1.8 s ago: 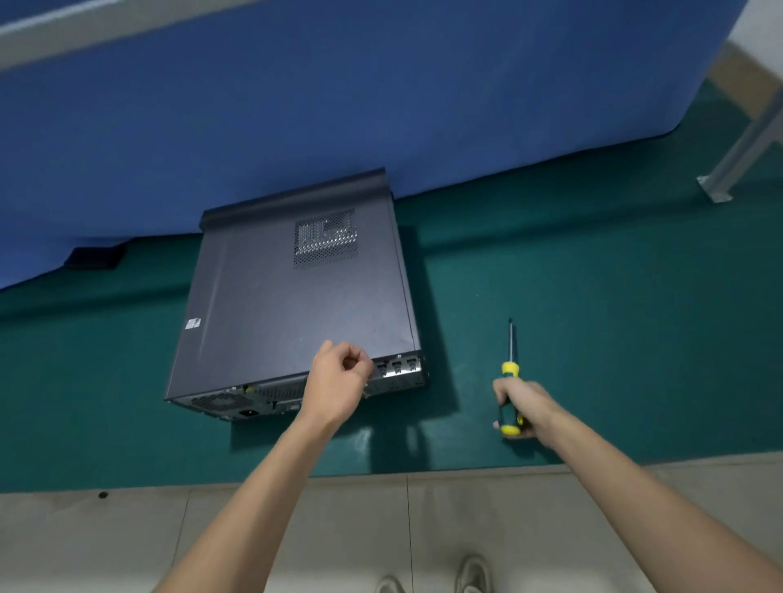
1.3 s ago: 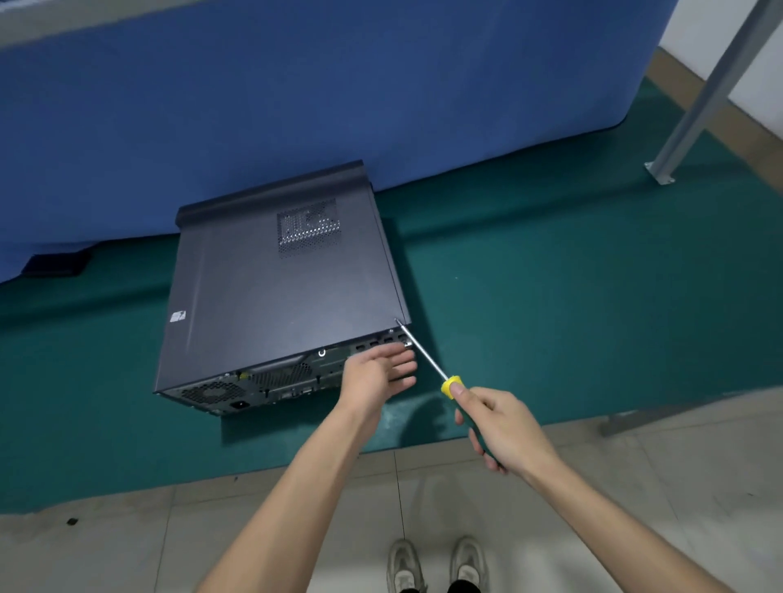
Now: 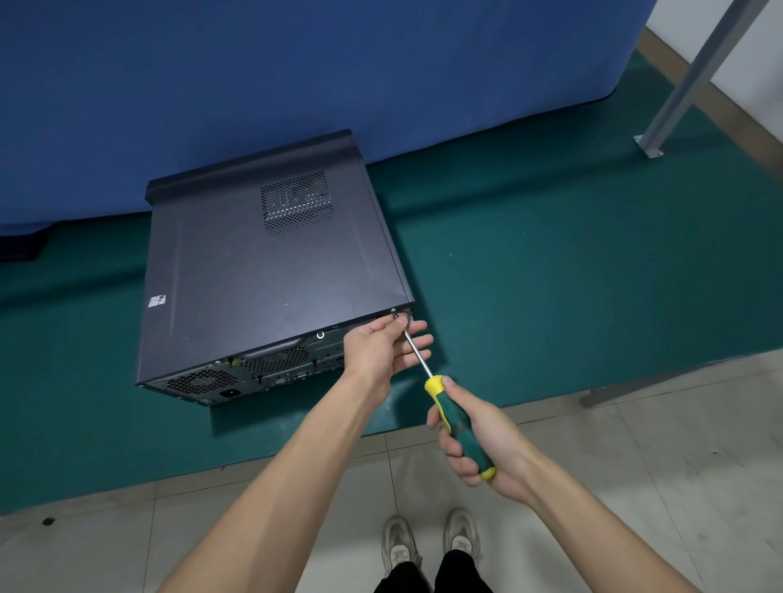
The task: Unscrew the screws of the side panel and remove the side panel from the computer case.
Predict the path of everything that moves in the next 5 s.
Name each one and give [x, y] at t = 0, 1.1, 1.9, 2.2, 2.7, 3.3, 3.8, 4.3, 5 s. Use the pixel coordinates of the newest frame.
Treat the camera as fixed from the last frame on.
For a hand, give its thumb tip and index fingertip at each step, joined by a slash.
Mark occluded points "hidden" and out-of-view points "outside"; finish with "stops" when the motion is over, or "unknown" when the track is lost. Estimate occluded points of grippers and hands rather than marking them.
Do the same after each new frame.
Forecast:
yellow and green screwdriver: [437, 390] [416, 398] [411, 397] [412, 396] [418, 394] [450, 388] [478, 222] [448, 165] [402, 225]
small silver screw: [394, 313] [395, 315] [394, 315] [395, 316] [395, 314] [394, 314] [431, 236] [422, 193] hidden
left hand: [405, 321]/[412, 320] [406, 329]/[419, 343] [401, 331]/[424, 347] [399, 328]/[417, 344] [400, 323]/[416, 332] [391, 311]/[400, 315] [427, 227]/[425, 225] [391, 173]/[389, 174] [347, 187]/[346, 207]
right hand: [439, 376]/[430, 429] [407, 391]/[398, 429] [410, 396]/[394, 425] [400, 400]/[386, 427] [410, 401]/[410, 429] [452, 404]/[463, 402] [435, 234]/[437, 243] [426, 186]/[427, 189] [399, 233]/[404, 239]

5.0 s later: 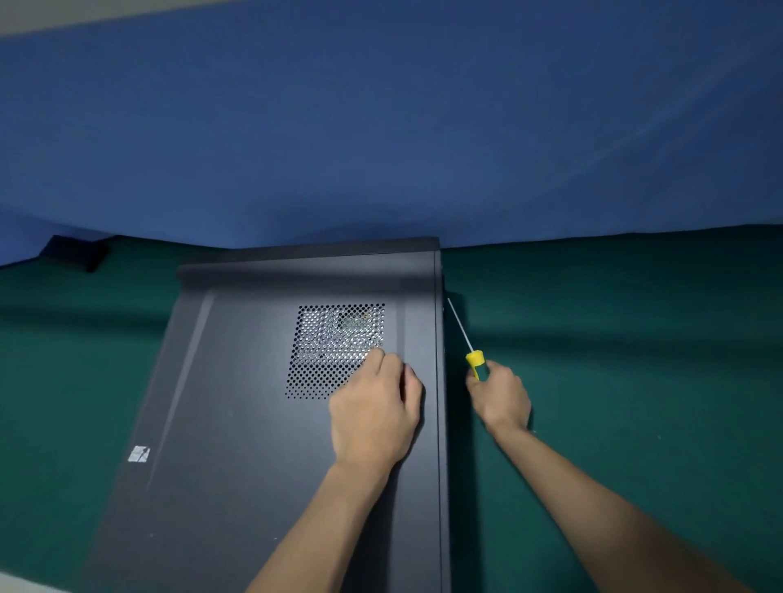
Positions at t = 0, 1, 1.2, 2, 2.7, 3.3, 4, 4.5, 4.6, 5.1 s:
yellow and green screwdriver: [477, 362] outside outside outside outside outside outside outside stops
left hand: [404, 364]/[396, 388] outside outside outside outside outside outside outside outside outside
right hand: [471, 372]/[475, 384] outside outside outside outside outside outside outside outside outside

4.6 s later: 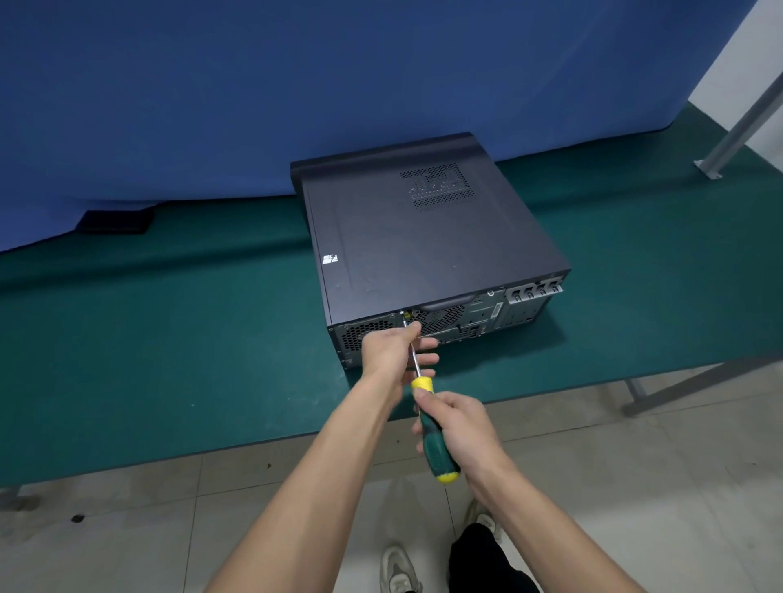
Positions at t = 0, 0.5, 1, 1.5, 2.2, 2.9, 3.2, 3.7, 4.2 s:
yellow and green screwdriver: [422, 388] [428, 388] [427, 390] [431, 387] [519, 326] [625, 160] [607, 169] [524, 199] [539, 208]
small silver screw: [403, 314] [403, 315] [405, 314] [405, 314] [417, 300] [569, 194] [568, 202] [505, 228] [506, 227]
left hand: [413, 326]/[424, 336] [416, 329]/[422, 338] [407, 325]/[424, 336] [411, 318]/[419, 325] [424, 296]/[433, 300] [542, 200]/[543, 199] [489, 192]/[482, 203] [486, 204]/[487, 207] [484, 206]/[487, 207]
right hand: [413, 388]/[418, 413] [405, 385]/[418, 409] [418, 383]/[405, 406] [413, 391]/[423, 411] [479, 335]/[499, 346] [569, 194]/[570, 200] [567, 204]/[567, 207] [506, 227]/[513, 232] [522, 235]/[529, 250]

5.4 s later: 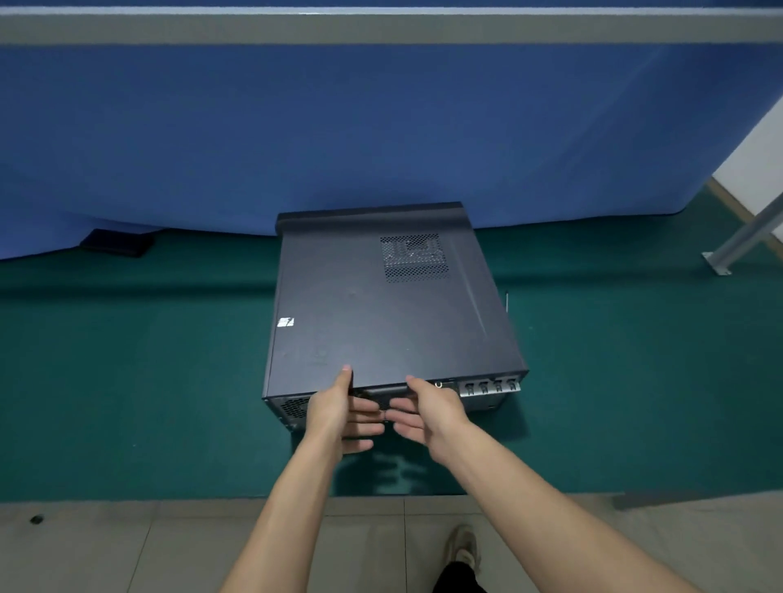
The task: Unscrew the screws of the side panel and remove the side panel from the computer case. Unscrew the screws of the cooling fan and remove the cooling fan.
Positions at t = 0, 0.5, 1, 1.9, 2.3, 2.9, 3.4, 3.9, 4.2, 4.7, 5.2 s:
yellow and green screwdriver: [507, 302] [507, 302] [507, 302] [507, 302] [507, 302] [507, 302] [507, 302] [527, 307] [550, 285] [497, 215] [435, 240]
dark gray side panel: [385, 302] [386, 299] [387, 288] [565, 294] [607, 317] [647, 322] [629, 351] stops
left hand: [350, 368]/[380, 410] [359, 361]/[369, 379] [275, 335]/[305, 347] [501, 319]/[512, 326] [589, 293]/[581, 301] [531, 285]/[530, 299] [509, 296]/[513, 300] [513, 286]/[514, 292] [511, 278]/[509, 293] [396, 303]/[400, 310] [395, 332]/[398, 321]
right hand: [403, 380]/[399, 390] [394, 369]/[398, 391] [395, 346]/[404, 359] [533, 217]/[582, 214] [603, 226]/[642, 186] [582, 295]/[573, 261] [540, 350]/[537, 315] [500, 335]/[518, 342] [524, 315]/[532, 323] [485, 249]/[496, 243] [445, 268]/[453, 263]

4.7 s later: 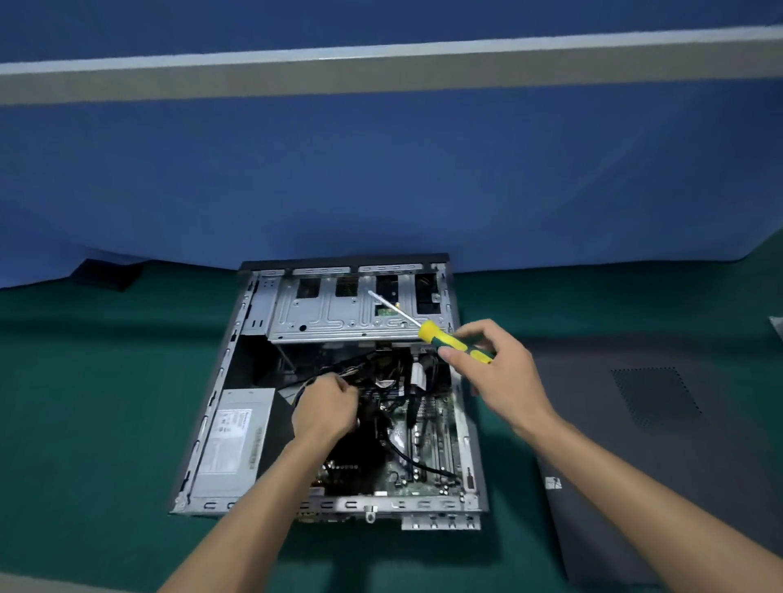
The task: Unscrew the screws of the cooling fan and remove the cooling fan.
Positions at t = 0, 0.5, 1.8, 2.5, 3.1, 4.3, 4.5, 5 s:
yellow and green screwdriver: [432, 334] [425, 376] [408, 381] [419, 380] [433, 388] [426, 400] stops
left hand: [347, 386]/[352, 394] [348, 415]/[360, 396] [366, 420]/[369, 379] [381, 397]/[385, 399] [386, 419]/[387, 419] [392, 423]/[362, 383] [392, 422]/[367, 385] [391, 423]/[371, 392]
right hand: [439, 349]/[452, 343] [392, 364]/[400, 361] [382, 354]/[390, 353] [393, 350]/[403, 348] [405, 362]/[412, 360] [396, 379]/[405, 373] stops

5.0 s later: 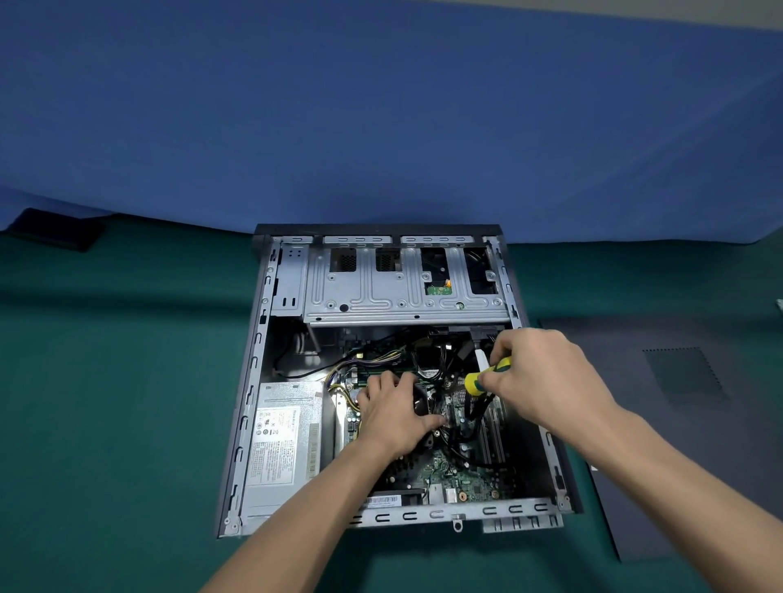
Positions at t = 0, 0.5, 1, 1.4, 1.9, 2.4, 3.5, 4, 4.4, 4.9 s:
yellow and green screwdriver: [475, 383] [447, 365] stops
left hand: [444, 412]/[413, 377] [442, 412]/[413, 377] [438, 459]/[419, 373] [420, 449]/[415, 376] [421, 450]/[415, 377] [422, 449]/[416, 377] [442, 448]/[419, 372] [428, 443]/[419, 380] stops
right hand: [478, 370]/[491, 365] [437, 329]/[458, 317] [448, 310]/[478, 307] [442, 330]/[462, 313] [451, 325]/[464, 312] [439, 308]/[467, 317] [433, 306]/[466, 309] [441, 312]/[471, 305] [442, 336]/[453, 321] [440, 311]/[469, 311]

